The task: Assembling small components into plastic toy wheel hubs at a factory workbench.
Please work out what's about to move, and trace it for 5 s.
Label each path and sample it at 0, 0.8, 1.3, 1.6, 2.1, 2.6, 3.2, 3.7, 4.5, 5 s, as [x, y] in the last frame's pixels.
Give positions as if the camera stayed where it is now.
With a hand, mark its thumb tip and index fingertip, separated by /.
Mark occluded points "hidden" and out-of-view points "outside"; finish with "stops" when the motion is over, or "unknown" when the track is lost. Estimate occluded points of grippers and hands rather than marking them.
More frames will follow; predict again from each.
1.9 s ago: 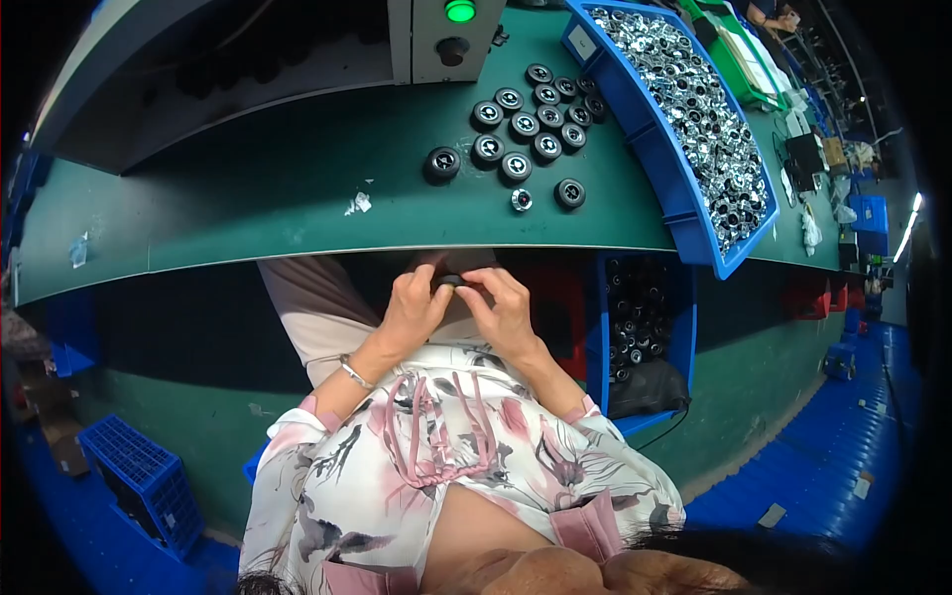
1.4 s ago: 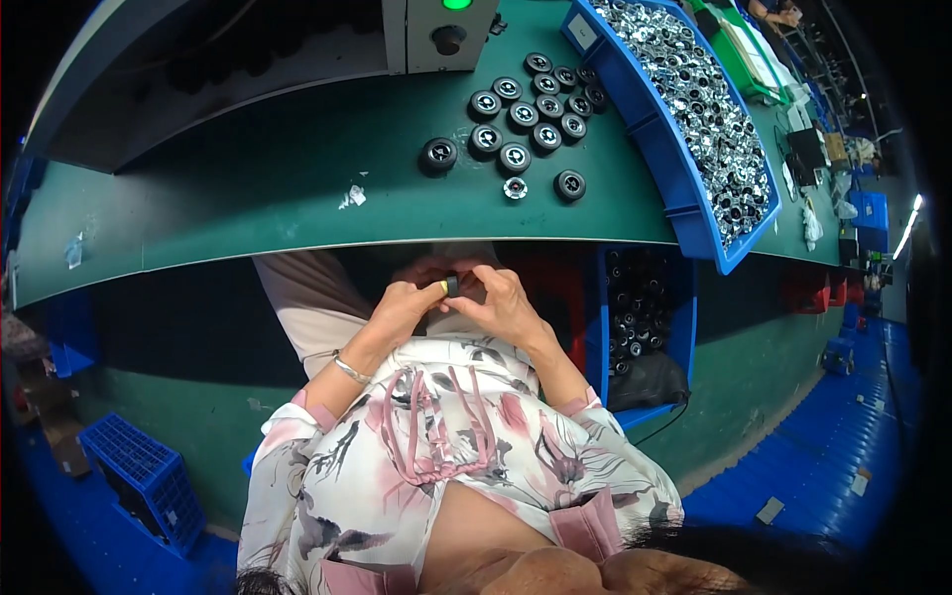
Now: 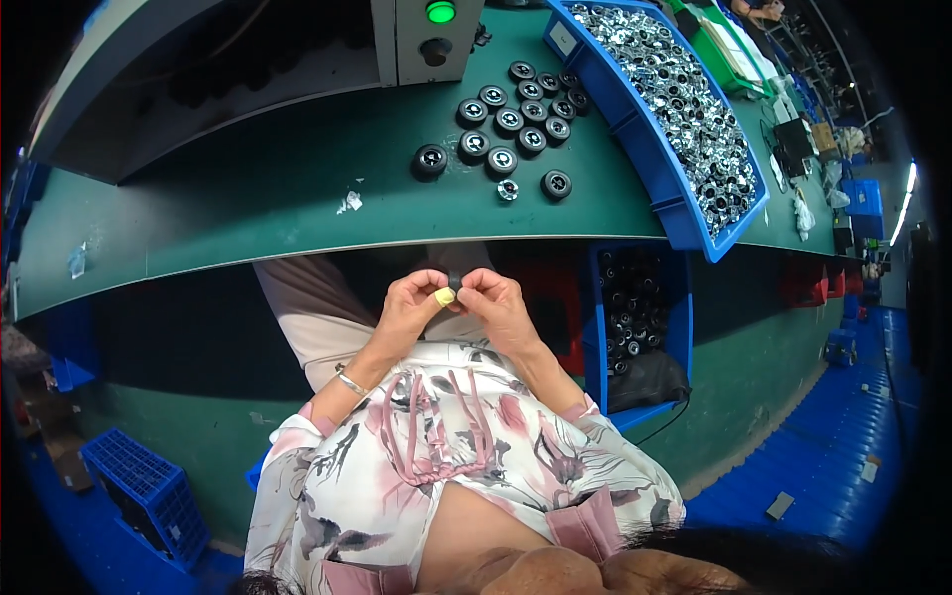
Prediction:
black toy wheel: [454, 283] [458, 276] [411, 233] [342, 159] [331, 134] [355, 139] [354, 161] [360, 165] [352, 156] [427, 179]
small chrome hub insert: [507, 190] [507, 190] [507, 190] [507, 190] [507, 190] [507, 190] [507, 190] [507, 190] [507, 180] [485, 176]
left hand: [449, 291]/[450, 288] [449, 293]/[452, 279] [402, 255]/[398, 256] [328, 163]/[339, 163] [319, 119]/[326, 112] [357, 155]/[358, 152] [351, 172]/[355, 173] [347, 169]/[359, 168] [359, 168]/[358, 163] [421, 186]/[431, 179]
right hand: [459, 293]/[459, 291] [458, 295]/[464, 282] [412, 261]/[427, 246] [351, 177]/[362, 163] [342, 137]/[340, 122] [369, 143]/[362, 140] [364, 172]/[372, 179] [364, 187]/[375, 184] [512, 191]/[522, 172] [481, 199]/[489, 170]

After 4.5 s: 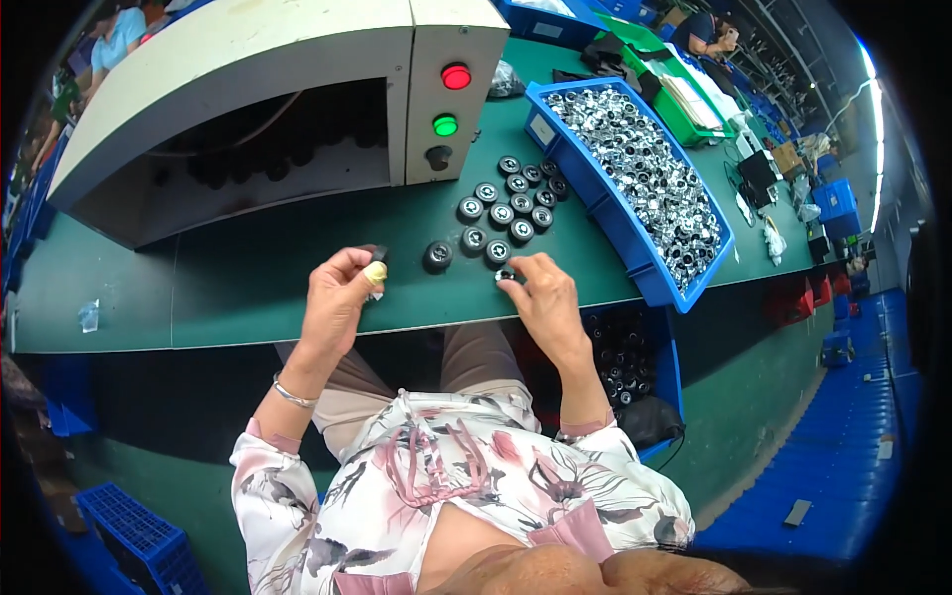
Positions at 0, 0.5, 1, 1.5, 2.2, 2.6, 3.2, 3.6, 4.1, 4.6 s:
black toy wheel: [373, 256] [439, 277] [445, 291] [445, 296] [452, 315] [454, 305] [464, 274] [454, 279] [455, 291] [458, 290]
small chrome hub insert: [506, 277] [495, 281] [467, 302] [467, 304] hidden hidden hidden hidden hidden hidden
left hand: [380, 267]/[379, 261] [435, 283]/[442, 276] [448, 308]/[436, 310] [454, 309]/[449, 300] [463, 325]/[452, 306] [465, 312]/[452, 291] [456, 281]/[460, 257] [459, 288]/[454, 272] [453, 295]/[454, 277] [459, 300]/[454, 281]
right hand: [508, 279]/[515, 262] [484, 291]/[489, 266] [459, 315]/[465, 291] [462, 316]/[469, 300] [459, 333]/[466, 303] [455, 326]/[468, 296] [460, 291]/[474, 276] [467, 292]/[473, 266] [459, 302]/[469, 289] [469, 295]/[472, 272]

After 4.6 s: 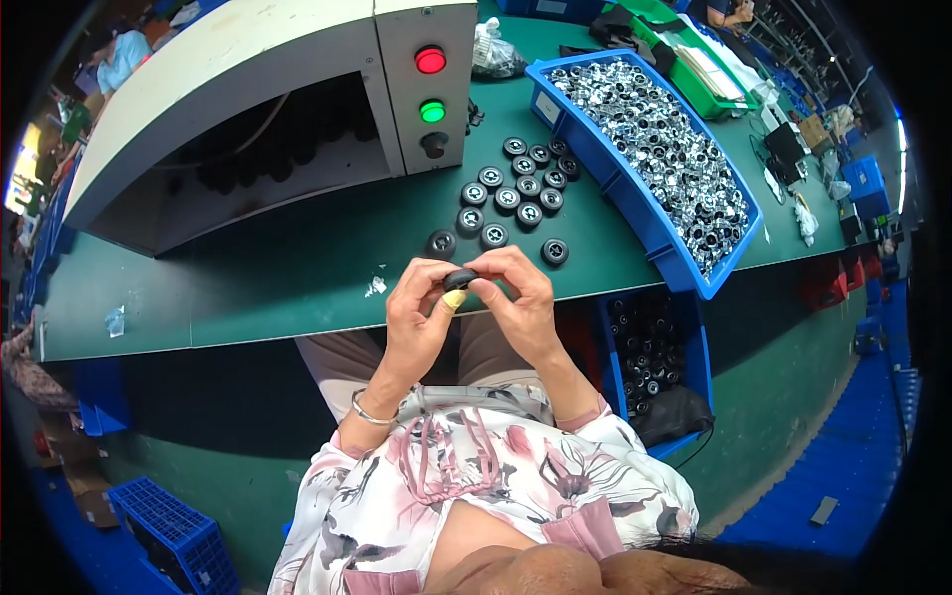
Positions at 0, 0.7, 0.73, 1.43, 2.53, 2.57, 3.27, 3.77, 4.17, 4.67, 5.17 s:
black toy wheel: [460, 280] [438, 291] [438, 292] [445, 289] [436, 299] [436, 299] [439, 293] [436, 291] [441, 290] [452, 306] [464, 313]
left hand: [462, 290]/[457, 271] [445, 303]/[443, 275] [445, 303]/[442, 277] [443, 302]/[441, 277] [440, 307]/[435, 296] [440, 307]/[436, 297] [444, 301]/[436, 284] [442, 299]/[442, 281] [441, 298]/[447, 280] [429, 297]/[447, 297] [440, 303]/[460, 295]
right hand: [472, 285]/[473, 260] [459, 299]/[457, 282] [458, 300]/[455, 283] [456, 304]/[455, 285] [454, 302]/[446, 283] [454, 302]/[446, 284] [459, 291]/[450, 277] [455, 296]/[444, 274] [460, 297]/[450, 275] [447, 329]/[447, 279] [449, 336]/[456, 290]

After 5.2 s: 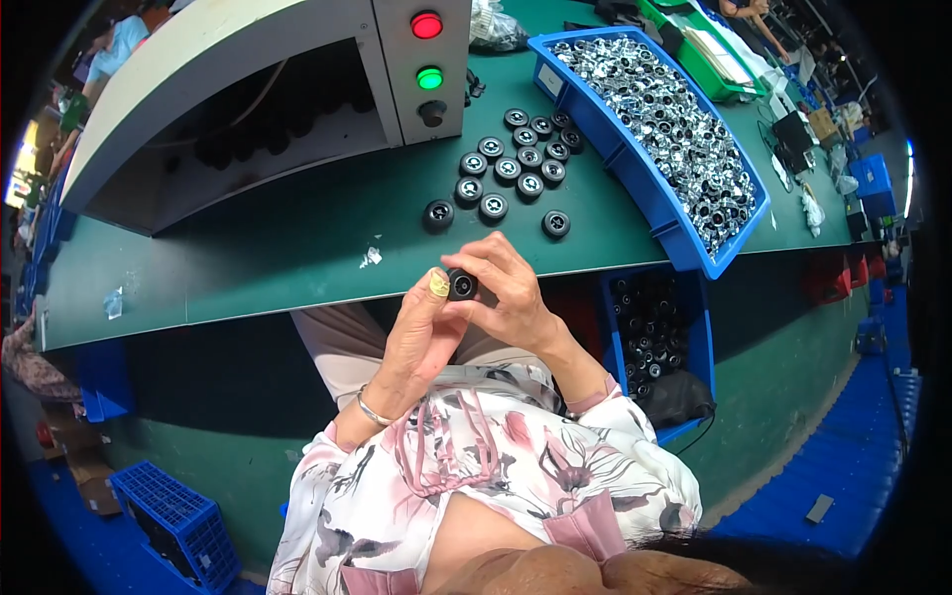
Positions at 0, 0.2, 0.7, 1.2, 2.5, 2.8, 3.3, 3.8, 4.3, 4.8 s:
black toy wheel: [461, 284] [469, 285] [479, 287] [495, 283] [476, 268] [467, 266] [477, 272] [475, 283] [477, 287] [485, 281]
left hand: [436, 273]/[458, 266] [440, 277]/[466, 268] [458, 283]/[485, 275] [495, 293]/[496, 270] [478, 286]/[473, 247] [459, 270]/[463, 259] [461, 272]/[469, 259] [465, 277]/[472, 270] [463, 270]/[482, 272] [494, 290]/[486, 267]
right hand: [446, 308]/[453, 260] [453, 305]/[462, 259] [462, 310]/[469, 264] [481, 299]/[485, 258] [488, 278]/[487, 251] [485, 275]/[478, 259] [481, 286]/[479, 270] [483, 293]/[485, 280] [477, 306]/[469, 263] [489, 292]/[482, 258]

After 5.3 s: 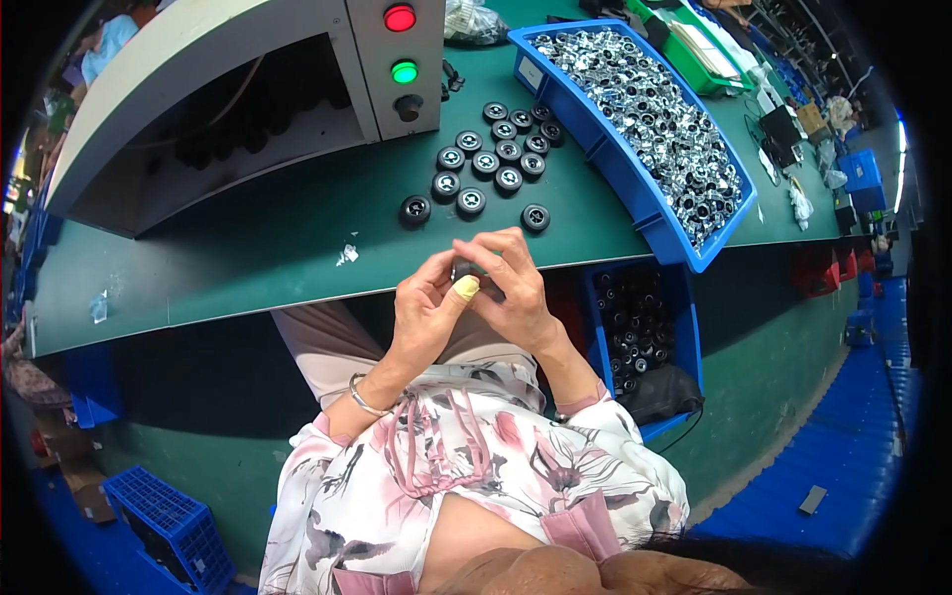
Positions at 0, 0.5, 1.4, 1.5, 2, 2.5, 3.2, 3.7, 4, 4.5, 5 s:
black toy wheel: [467, 275] [460, 273] [494, 301] [496, 302] [536, 281] [565, 212] stops
black toy wheel: [535, 219] [535, 219] [535, 219] [535, 219] [535, 219] [535, 219] [519, 241] [520, 246] [528, 250] stops
left hand: [476, 281]/[472, 251] [440, 272]/[479, 260] [474, 295]/[491, 289] [471, 298]/[491, 292] [517, 274]/[529, 269] [490, 255]/[495, 237] [510, 230]/[531, 231] [516, 247]/[526, 232] [539, 263]/[536, 236] [541, 267]/[529, 237] [528, 266]/[533, 225]
right hand: [465, 287]/[461, 250] [463, 290]/[462, 247] [486, 316]/[499, 274] [480, 320]/[498, 276] [518, 298]/[544, 254] [548, 238]/[569, 196] [510, 260]/[530, 225] [505, 267]/[524, 226] [519, 264]/[533, 229] [523, 261]/[539, 228] [539, 252]/[531, 241]

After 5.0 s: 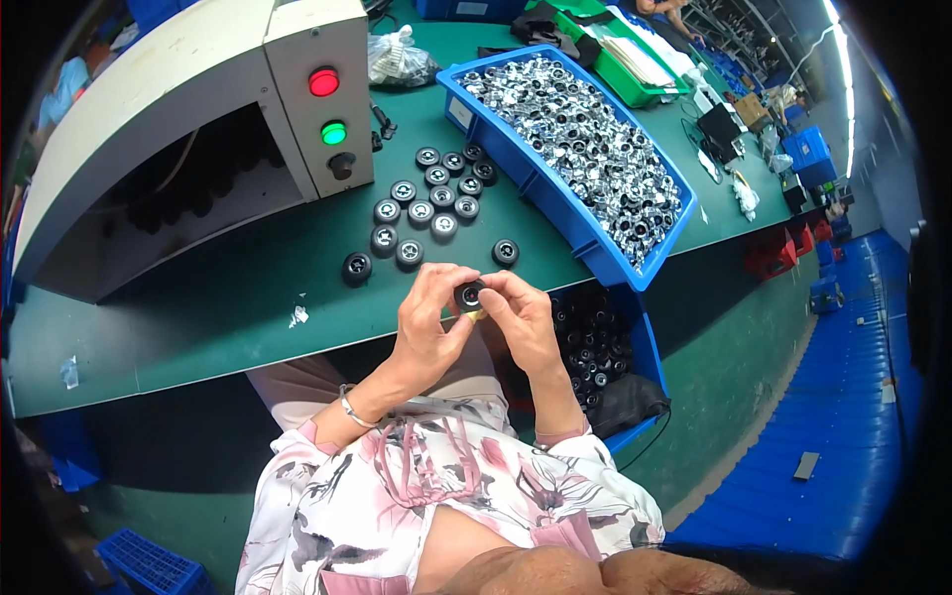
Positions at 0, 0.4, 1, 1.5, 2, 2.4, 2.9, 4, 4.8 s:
black toy wheel: [470, 295] [461, 297] [463, 302] [462, 306] [461, 303] [455, 308] [455, 305] [471, 315] hidden
left hand: [471, 310]/[471, 271] [463, 305]/[464, 288] [455, 300]/[462, 283] [451, 303]/[476, 296] [445, 294]/[470, 292] [441, 301]/[463, 297] [446, 297]/[471, 297] [463, 323]/[473, 311] [405, 307]/[404, 278]
right hand: [480, 295]/[473, 284] [475, 292]/[469, 291] [459, 321]/[462, 279] [460, 320]/[464, 281] [457, 321]/[468, 284] [451, 323]/[461, 287] [453, 326]/[463, 283] [483, 319]/[477, 308] [449, 263]/[456, 238]

